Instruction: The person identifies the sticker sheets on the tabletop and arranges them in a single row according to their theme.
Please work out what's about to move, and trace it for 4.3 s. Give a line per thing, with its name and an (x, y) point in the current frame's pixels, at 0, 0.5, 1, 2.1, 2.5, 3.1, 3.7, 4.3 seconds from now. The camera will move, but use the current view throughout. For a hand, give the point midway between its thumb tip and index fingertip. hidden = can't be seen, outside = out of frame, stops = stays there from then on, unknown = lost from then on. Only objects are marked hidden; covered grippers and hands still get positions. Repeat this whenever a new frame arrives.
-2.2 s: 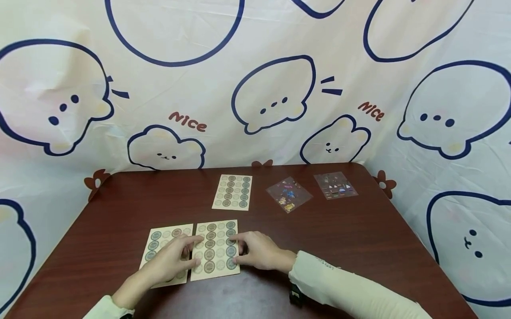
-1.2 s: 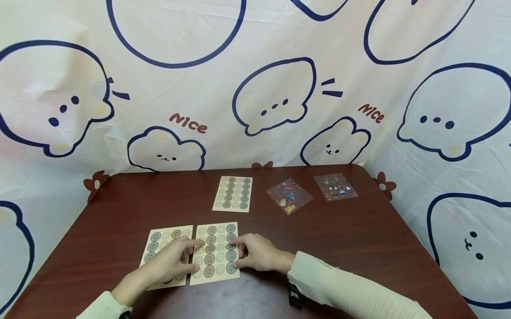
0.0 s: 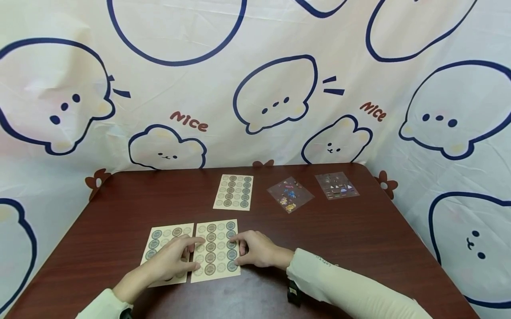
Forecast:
left hand: (199, 254) (198, 254) (199, 255) (202, 237) (203, 228) (207, 215) (208, 207) (212, 199)
right hand: (226, 252) (226, 252) (226, 252) (226, 239) (229, 229) (235, 216) (237, 208) (238, 201)

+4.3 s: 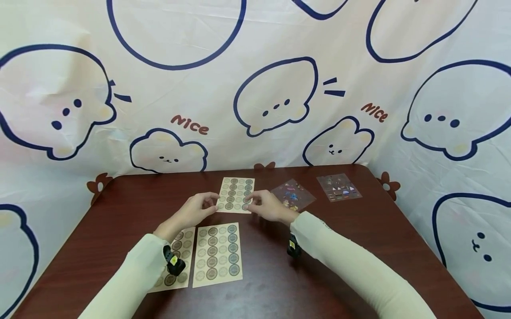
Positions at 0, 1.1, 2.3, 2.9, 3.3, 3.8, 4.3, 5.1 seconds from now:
left hand: (213, 202) (215, 197) (217, 193) (218, 198) stops

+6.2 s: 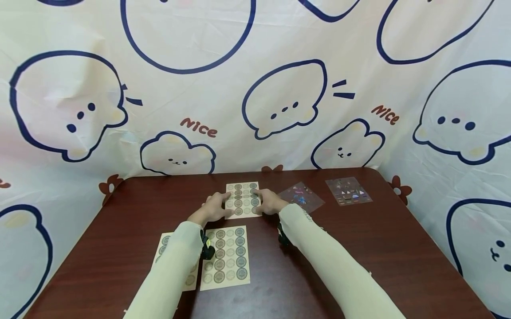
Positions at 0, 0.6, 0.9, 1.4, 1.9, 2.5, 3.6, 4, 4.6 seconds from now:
cream sheet of round stickers: (243, 200) (242, 201) (243, 201) (243, 200) (245, 200) (247, 202) (257, 217) (264, 228) (274, 243)
left hand: (227, 201) (227, 202) (228, 202) (227, 200) (227, 199) (228, 201) (238, 215) (243, 226) (252, 242)
right hand: (248, 200) (248, 201) (248, 201) (248, 198) (249, 196) (252, 196) (264, 212) (271, 223) (281, 238)

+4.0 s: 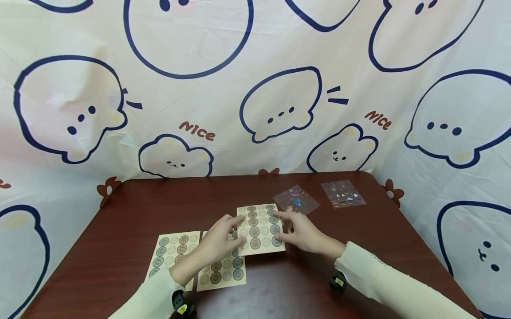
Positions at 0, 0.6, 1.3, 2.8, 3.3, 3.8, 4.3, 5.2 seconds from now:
cream sheet of round stickers: (260, 229) (270, 244) (274, 251) stops
left hand: (240, 227) (249, 243) (253, 251) (252, 257) stops
right hand: (267, 224) (277, 238) (282, 247) (281, 252) stops

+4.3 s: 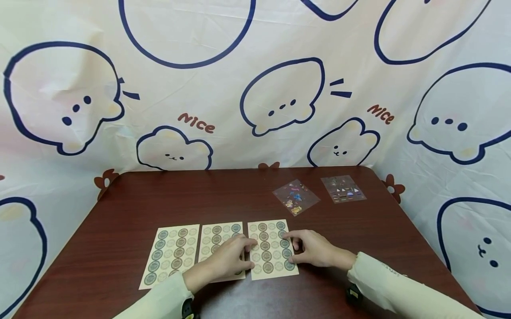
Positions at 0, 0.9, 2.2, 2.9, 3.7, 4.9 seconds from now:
left hand: (251, 254) (251, 254) (251, 243) (256, 228) (261, 210) (269, 200)
right hand: (279, 249) (279, 249) (280, 244) (285, 227) (289, 209) (300, 192)

